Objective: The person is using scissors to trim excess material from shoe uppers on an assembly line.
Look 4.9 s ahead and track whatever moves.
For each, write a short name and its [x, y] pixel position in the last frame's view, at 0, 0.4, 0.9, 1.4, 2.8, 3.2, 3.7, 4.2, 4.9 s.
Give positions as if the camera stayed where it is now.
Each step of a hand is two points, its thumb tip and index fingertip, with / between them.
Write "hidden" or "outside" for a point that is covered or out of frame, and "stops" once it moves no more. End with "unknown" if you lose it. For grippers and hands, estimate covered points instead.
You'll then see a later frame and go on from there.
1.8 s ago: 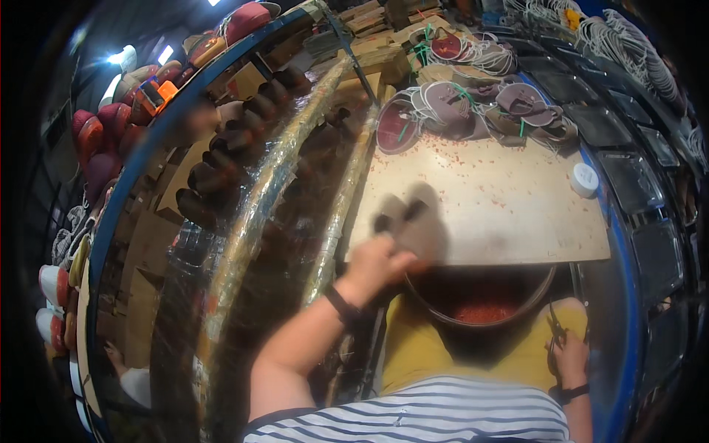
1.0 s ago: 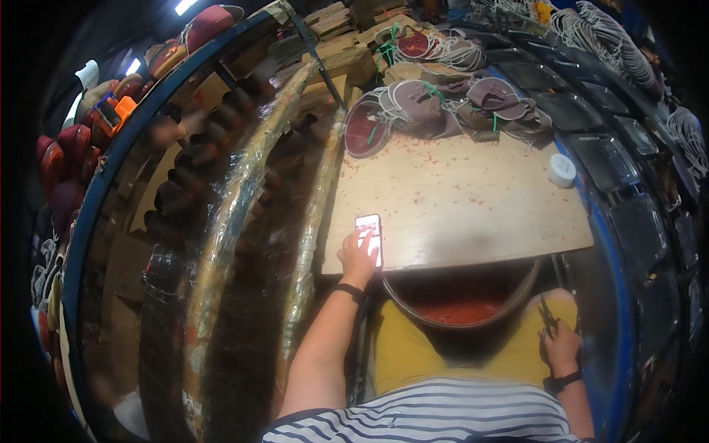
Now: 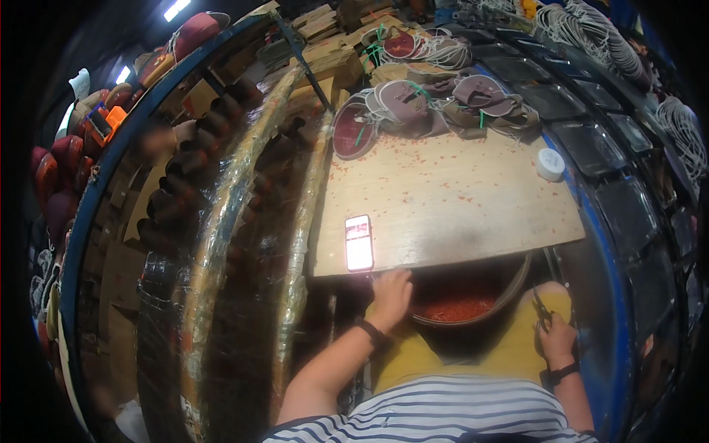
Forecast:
pair of brown loafers: hidden hidden hidden hidden [594, 280] [435, 296] [465, 280] [442, 304] [445, 330]
scissors: [542, 312] [541, 312] [540, 314] [603, 325] [570, 314] [433, 342] [465, 330] [495, 311] [475, 308]
left hand: [408, 286]/[408, 273] [430, 308]/[428, 310] [427, 307]/[422, 311] [413, 306]/[407, 312] [435, 309]/[436, 308] [413, 314]/[414, 304] [470, 280]/[453, 289] [426, 293]/[433, 298] [420, 324]/[429, 325]
right hand: [537, 324]/[551, 323] [536, 324]/[549, 323] [534, 327]/[548, 324] [605, 339]/[608, 335] [580, 314]/[588, 314] [453, 340]/[454, 330] [494, 321]/[493, 316] [491, 325]/[507, 307] [474, 325]/[492, 321]

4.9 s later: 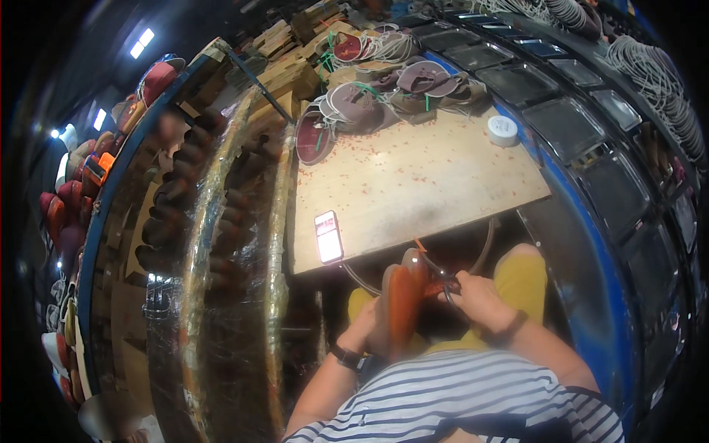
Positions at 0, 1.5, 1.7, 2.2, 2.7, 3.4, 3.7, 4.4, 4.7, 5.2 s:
pair of brown loafers: [403, 299] [412, 262] [408, 258] [258, 199] stops
scissors: [441, 278] [518, 277] [521, 270] [527, 271] [527, 268] [523, 268] [526, 271] [581, 284] hidden hidden
left hand: [390, 300]/[400, 301] [438, 310]/[428, 303] [433, 303]/[418, 298] [261, 228]/[248, 216] [306, 236]/[304, 224] [403, 273]/[401, 278] [403, 274]/[401, 279] [404, 277]/[400, 279] [403, 278]/[401, 283] [405, 283]/[401, 288]
right hand: [441, 294]/[461, 289] [514, 290]/[529, 285] [518, 283]/[531, 280] [526, 282]/[537, 279] [528, 279]/[537, 275] [521, 279]/[533, 279] [520, 280]/[532, 280] [575, 288]/[586, 289] [589, 277]/[601, 274] [434, 93]/[449, 101]

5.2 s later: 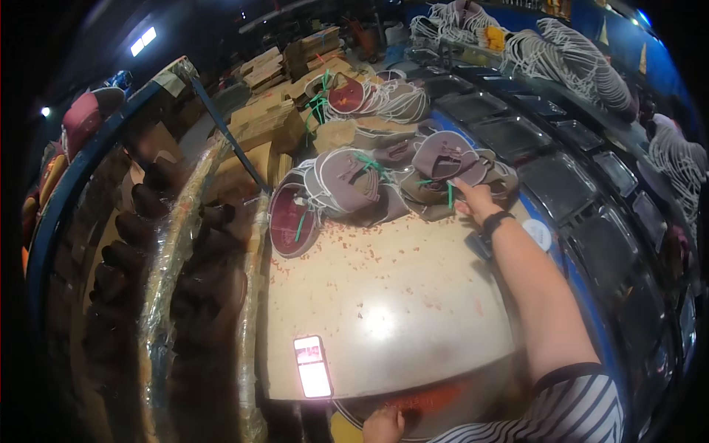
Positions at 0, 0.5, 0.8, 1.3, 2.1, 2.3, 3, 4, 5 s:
mauve shoe upper: [449, 158] [450, 133] [433, 183] [384, 351] [388, 351] [386, 352] [386, 353] outside [459, 442]
mauve shoe upper: hidden hidden hidden [442, 322] [452, 327] [448, 327] [451, 321] [524, 402] hidden
left hand: [402, 412]/[396, 414] [402, 417]/[397, 417] [402, 406]/[403, 395] [371, 368]/[365, 355] [369, 358]/[368, 349] [365, 358]/[362, 349] [393, 383]/[394, 371] outside outside/[437, 421]
right hand: [453, 180]/[468, 189] [470, 133]/[481, 137] [465, 213]/[478, 206] [466, 331]/[467, 304] [462, 288]/[449, 269] [459, 354]/[456, 345] [463, 363]/[456, 350] [538, 403]/[550, 401] [509, 434]/[512, 424]

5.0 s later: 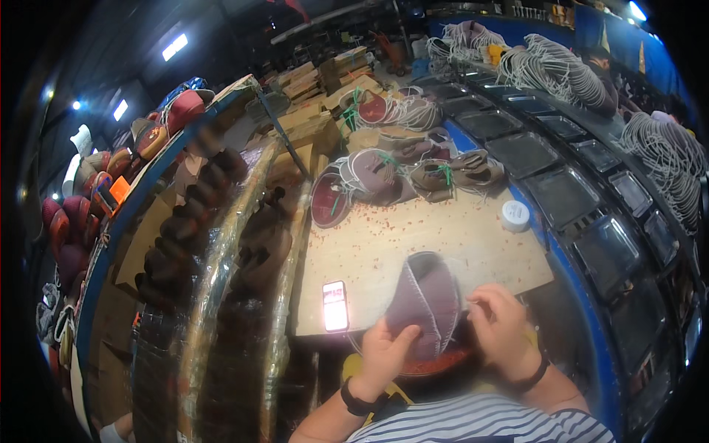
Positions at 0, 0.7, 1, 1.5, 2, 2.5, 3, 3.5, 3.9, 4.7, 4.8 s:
mauve shoe upper: [424, 305] [428, 312] [435, 312] [439, 313] [433, 312] [430, 307] [410, 296] stops
brown shoe upper: [476, 169] [476, 169] [476, 169] [476, 169] [476, 169] [476, 169] [473, 171] [472, 196] [472, 194] [487, 163] [475, 160]
left hand: [419, 331]/[417, 313] [392, 312]/[411, 307] [429, 337]/[432, 317] [409, 330]/[416, 317] [403, 332]/[403, 318] [393, 318]/[395, 307] [381, 301]/[369, 287] [384, 305]/[375, 292] stops
right hand: [465, 315]/[464, 300] [427, 341]/[423, 323] [441, 323]/[442, 299] [475, 296]/[459, 286] [465, 314]/[466, 283] [466, 297]/[456, 273] [481, 200]/[479, 189] [488, 229]/[488, 224] [490, 215]/[491, 211] [538, 139]/[531, 147] [531, 143]/[526, 151]

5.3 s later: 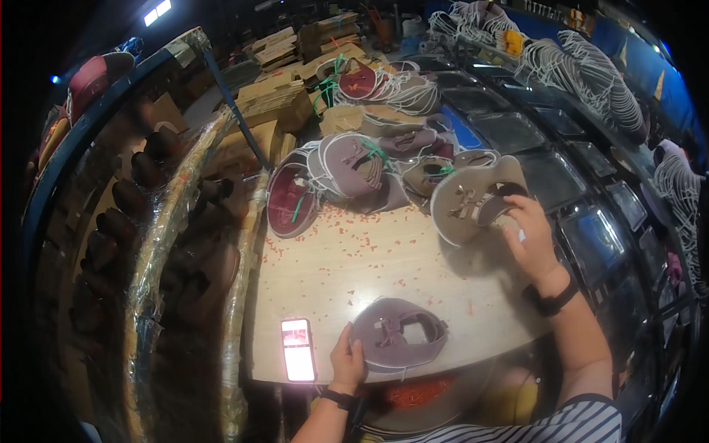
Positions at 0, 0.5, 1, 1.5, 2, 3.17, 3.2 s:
brown shoe upper: [479, 200] [443, 243] [437, 244] stops
bundle of brown uppers with green tie: [425, 178] [425, 178] [426, 184] [436, 191] stops
right hand: [509, 226]/[511, 213] [463, 233]/[465, 231] [429, 200]/[431, 190] [458, 219]/[457, 216] [463, 223]/[461, 215] [431, 311]/[433, 291] [432, 320]/[434, 301]

